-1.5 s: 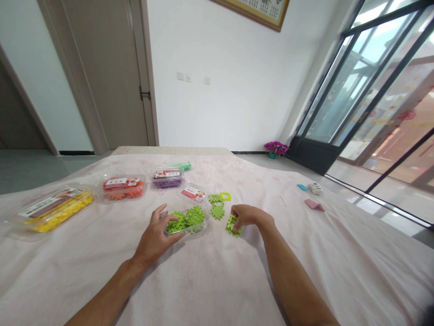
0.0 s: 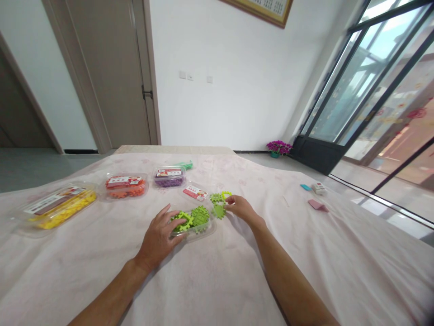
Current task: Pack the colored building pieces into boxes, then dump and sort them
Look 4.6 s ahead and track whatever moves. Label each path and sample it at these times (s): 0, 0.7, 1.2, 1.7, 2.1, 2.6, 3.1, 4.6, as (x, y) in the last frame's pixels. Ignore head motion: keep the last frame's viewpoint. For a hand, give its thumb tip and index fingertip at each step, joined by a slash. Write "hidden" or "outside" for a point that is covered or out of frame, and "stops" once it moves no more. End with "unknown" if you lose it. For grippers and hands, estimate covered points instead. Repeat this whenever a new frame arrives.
lime green toothed plate piece: (219, 210) (217, 203) (196, 213) (198, 213) (197, 212) (196, 211) (196, 211) hidden
lime green square frame piece: (227, 195) (227, 195) (227, 195) (227, 195) (227, 195) (227, 195) (226, 195) (204, 197)
left hand: (182, 232)/(185, 221) (179, 230)/(181, 219) (179, 230)/(182, 219) (180, 231)/(183, 220) (180, 231)/(182, 220) (178, 229)/(180, 221) (178, 229)/(179, 222) (179, 228)/(174, 204)
right hand: (226, 207)/(226, 203) (222, 200)/(223, 196) (205, 211)/(199, 209) (207, 207)/(200, 204) (199, 215)/(197, 219) (223, 201)/(223, 201) (227, 205)/(227, 203) (201, 197)/(201, 191)

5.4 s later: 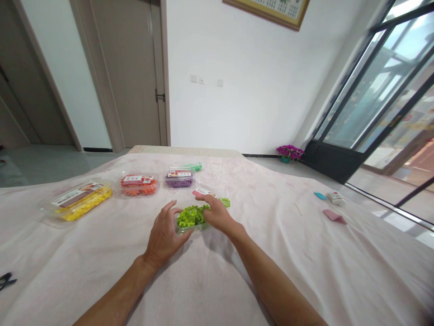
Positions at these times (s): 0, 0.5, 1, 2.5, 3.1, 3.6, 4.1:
lime green toothed building piece: (224, 202) (223, 202) (223, 202) (204, 208) hidden hidden hidden
left hand: (189, 228)/(182, 210) (189, 230)/(195, 216) (192, 229)/(193, 218) (190, 228)/(195, 216) (190, 228)/(186, 204) (185, 224)/(182, 206) (184, 222)/(180, 204)
right hand: (207, 213)/(194, 200) (213, 204)/(204, 197) (223, 207)/(224, 202) (206, 211)/(202, 207) (219, 204)/(215, 195) (212, 205)/(211, 199) (226, 199)/(221, 196)

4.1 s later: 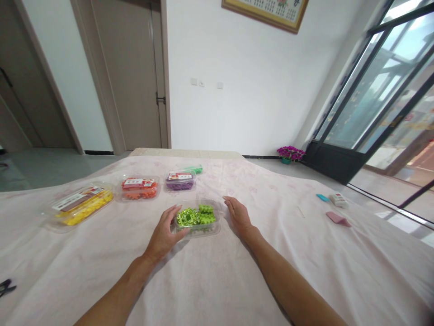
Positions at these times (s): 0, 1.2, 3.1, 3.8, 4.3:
clear box of lime green pieces: (197, 218) (194, 219) (172, 221) (184, 224) (210, 193)
right hand: (227, 202)/(222, 199) (215, 203)/(211, 199) (215, 211)/(211, 210) (205, 218)/(201, 211) (224, 203)/(222, 202)

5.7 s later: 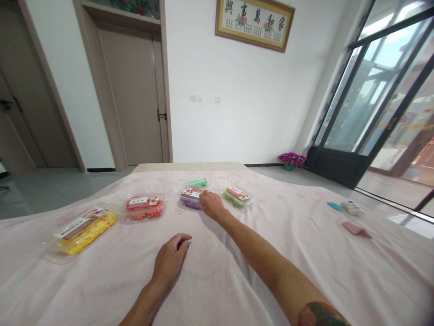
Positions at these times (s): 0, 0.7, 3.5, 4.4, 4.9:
clear box of purple pieces: (193, 198) (227, 194) (247, 193) stops
clear box of orange pieces: (144, 207) (144, 207) (220, 196) (230, 196) (230, 196)
clear box of mint green pieces: (197, 184) (197, 184) (197, 184) (197, 184) (192, 196)
left hand: (186, 242)/(190, 240) (187, 242)/(190, 241) (214, 204)/(207, 194) (188, 192)/(192, 191) (191, 203)/(194, 202)
right hand: (202, 203)/(201, 200) (225, 199)/(226, 197) (254, 215)/(256, 200) stops

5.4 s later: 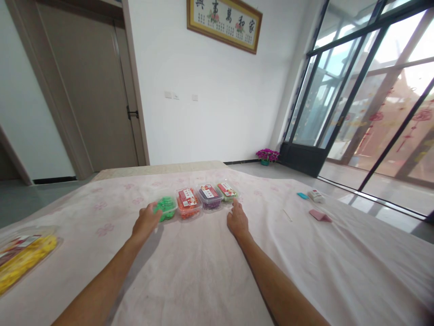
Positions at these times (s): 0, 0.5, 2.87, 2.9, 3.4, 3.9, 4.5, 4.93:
clear box of mint green pieces: (165, 208) (164, 212) (178, 207) stops
clear box of yellow pieces: (24, 255) (24, 255) (148, 216) stops
left hand: (158, 209)/(155, 203) (153, 213)/(149, 207) (127, 217)/(131, 215) (126, 220)/(130, 217) (91, 266)/(89, 249) unknown
right hand: (233, 214)/(233, 199) (234, 213)/(235, 198) (232, 212)/(232, 201) (231, 212)/(231, 201) (230, 223)/(235, 212) (234, 225)/(237, 217) (236, 226)/(237, 220) (238, 226)/(237, 221)

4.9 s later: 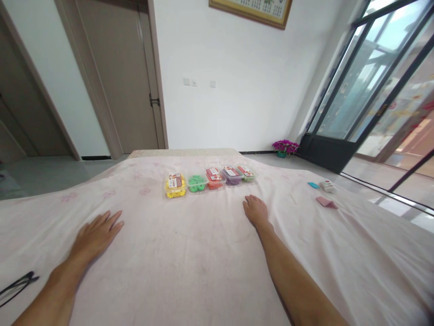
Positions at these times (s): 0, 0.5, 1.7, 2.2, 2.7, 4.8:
left hand: (119, 223)/(118, 214) (101, 227)/(99, 219) unknown
right hand: (246, 202)/(245, 198) (241, 209)/(241, 201) (240, 207)/(239, 200) (240, 209)/(239, 201) (239, 208)/(238, 201) (243, 205)/(242, 200)

